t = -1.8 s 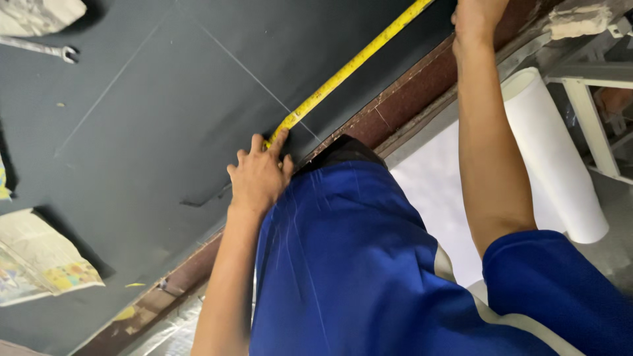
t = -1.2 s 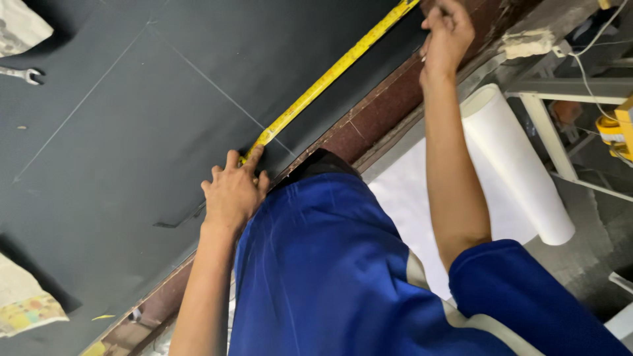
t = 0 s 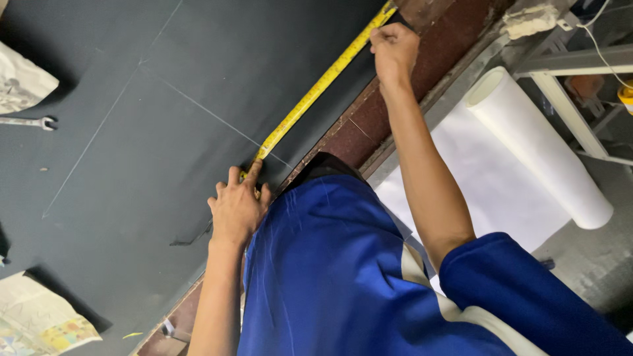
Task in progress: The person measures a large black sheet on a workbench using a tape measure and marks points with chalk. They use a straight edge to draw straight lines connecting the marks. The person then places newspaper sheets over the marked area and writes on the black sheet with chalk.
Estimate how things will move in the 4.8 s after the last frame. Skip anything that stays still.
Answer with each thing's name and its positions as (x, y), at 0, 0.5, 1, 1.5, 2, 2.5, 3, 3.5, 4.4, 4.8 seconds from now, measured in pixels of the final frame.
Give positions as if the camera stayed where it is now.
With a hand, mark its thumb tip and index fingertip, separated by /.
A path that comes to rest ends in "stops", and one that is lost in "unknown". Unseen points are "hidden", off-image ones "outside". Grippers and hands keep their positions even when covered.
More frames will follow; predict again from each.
yellow tape measure: (245, 176) (246, 183) (245, 177) (245, 173) (241, 173) (244, 173) (242, 169) (240, 184) (185, 229) (175, 220)
white chalk stick: hidden hidden hidden (313, 159) (273, 159) (268, 158) (302, 145) (336, 131) (300, 147) (302, 141)
left hand: (267, 187)/(258, 160) (265, 194)/(259, 164) (265, 190)/(255, 161) (262, 185)/(253, 156) (260, 187)/(250, 160) (261, 187)/(251, 160) (262, 187)/(252, 159) (254, 190)/(244, 161) (199, 223)/(186, 196) (188, 219)/(176, 191)
right hand: (374, 28)/(374, 33) (380, 27)/(380, 31) (384, 23)/(384, 28) (312, 144)/(312, 151) (278, 159)/(271, 153) (272, 159)/(277, 160) (287, 160)/(287, 159) (339, 128)/(335, 126) (279, 126)/(272, 130) (271, 117)/(267, 117)

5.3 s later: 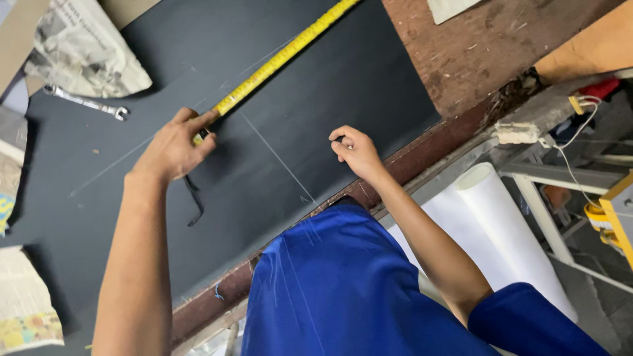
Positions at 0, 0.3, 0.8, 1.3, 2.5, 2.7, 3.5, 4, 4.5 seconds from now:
yellow tape measure: (200, 135) (197, 126) (203, 116) (204, 114) (126, 257) (122, 258) (80, 255) stops
long tan cardboard straight edge: (14, 35) (14, 35) (14, 35) (14, 35) (14, 35) outside (169, 121) (237, 133) (274, 139)
left hand: (212, 138)/(214, 111) (211, 125)/(212, 101) (215, 118)/(216, 94) (212, 118)/(214, 93) (138, 247)/(82, 245) (136, 243)/(87, 246) (108, 248)/(77, 236) (199, 118)/(184, 91) (233, 96)/(215, 73)
right hand: (333, 144)/(332, 140) (334, 144)/(331, 141) (339, 145)/(336, 143) (341, 145)/(337, 141) (198, 60)/(200, 50) (128, 24)/(91, 3) unknown

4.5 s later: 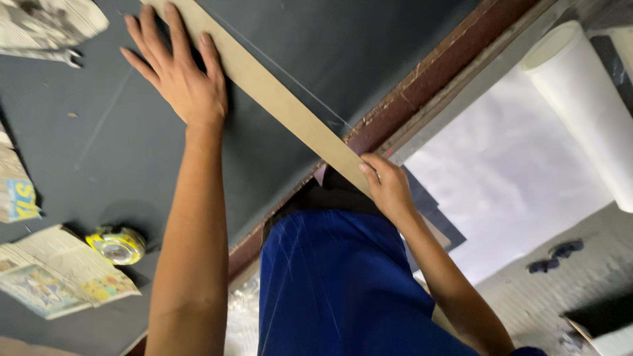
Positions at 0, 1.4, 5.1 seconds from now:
long tan cardboard straight edge: (267, 91) (256, 70) (298, 119)
left hand: (204, 33)/(167, 1) (203, 24)/outside (264, 76)/(217, 42)
right hand: (363, 163)/(365, 156) (365, 153)/(368, 145) (412, 152)/(406, 138)

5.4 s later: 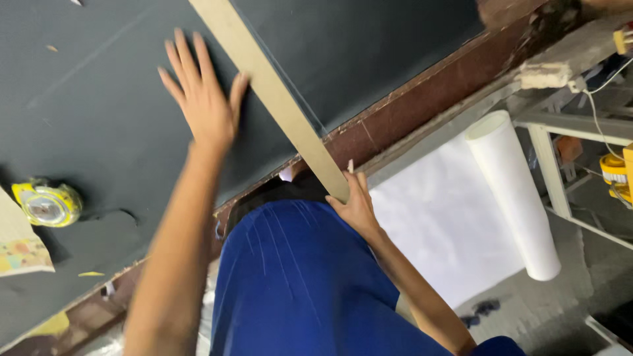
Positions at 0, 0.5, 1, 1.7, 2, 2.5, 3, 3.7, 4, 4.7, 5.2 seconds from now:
yellow tape measure: (47, 204) (47, 204) (47, 204) (47, 204) (69, 217) (129, 241) (185, 246) (166, 217) (174, 204) (117, 214) (141, 210)
white chalk stick: (350, 166) (436, 74) outside (389, 5) (309, 96) (261, 162) (221, 218) (369, 102) (377, 87) (381, 92) (388, 75)
long tan cardboard straight edge: (269, 87) (394, 37) outside (346, 27) (346, 27) (346, 27) (346, 27) (346, 27) hidden hidden hidden
left hand: (249, 75)/(194, 39) (240, 154)/(216, 133) (237, 146)/(205, 139) (208, 207)/(188, 205) (92, 220)/(20, 228) (130, 267)/(97, 216) (187, 265)/(172, 220) (172, 213)/(171, 208) (171, 203)/(169, 202) (121, 216)/(118, 216) (137, 208)/(134, 211)
right hand: (330, 200)/(344, 176) (399, 103)/(416, 77) (438, 6)/outside (391, 23)/(383, 3) (309, 95)/(297, 79) (186, 225)/(182, 217) (196, 230)/(201, 226) (350, 85)/(358, 76) (356, 75)/(362, 71) (360, 84)/(365, 81) (369, 59)/(373, 56)

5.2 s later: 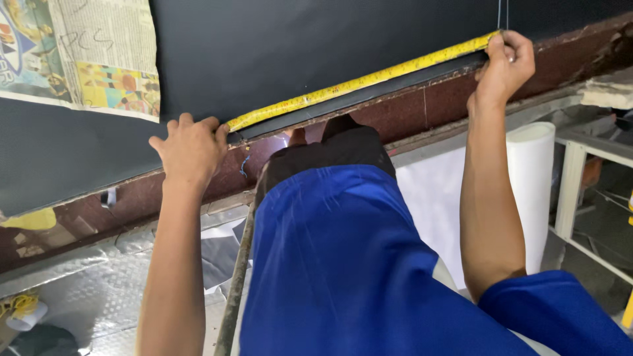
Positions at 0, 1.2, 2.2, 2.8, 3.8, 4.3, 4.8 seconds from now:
yellow tape measure: (220, 132) (259, 136) (256, 111) (258, 112) (238, 151) (84, 135) (33, 86)
white chalk stick: (511, 59) (392, 126) (340, 100) (335, 98) (420, 119) outside hidden
left hand: (223, 128)/(216, 131) (259, 129)/(247, 129) (256, 109)/(245, 110) (257, 107)/(249, 111) (247, 103)/(247, 111) (43, 78)/(50, 82) (22, 37)/outside
right hand: (498, 36)/(503, 34) (385, 126)/(385, 117) (346, 104)/(344, 96) (337, 104)/(338, 96) (424, 121)/(423, 111) outside outside

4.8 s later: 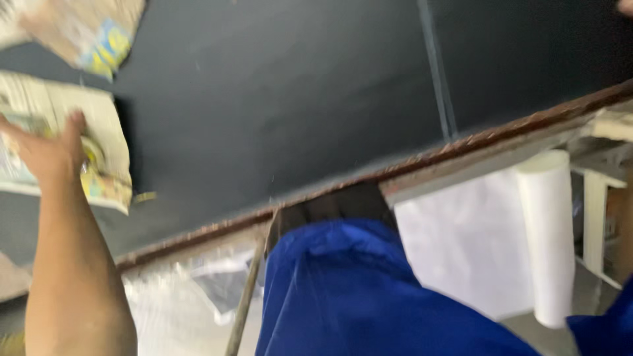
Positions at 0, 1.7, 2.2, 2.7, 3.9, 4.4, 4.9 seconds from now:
yellow tape measure: (87, 156) (82, 176) stops
white chalk stick: hidden (343, 288) (344, 279) (349, 277) (261, 104) hidden hidden
long tan cardboard straight edge: hidden (279, 187) (274, 189) (269, 173) (273, 166) (277, 165) (280, 164)
right hand: (571, 48)/(613, 27) (325, 280)/(332, 285) (327, 278)/(334, 282) (331, 272)/(338, 276) (272, 117)/(268, 101) unknown

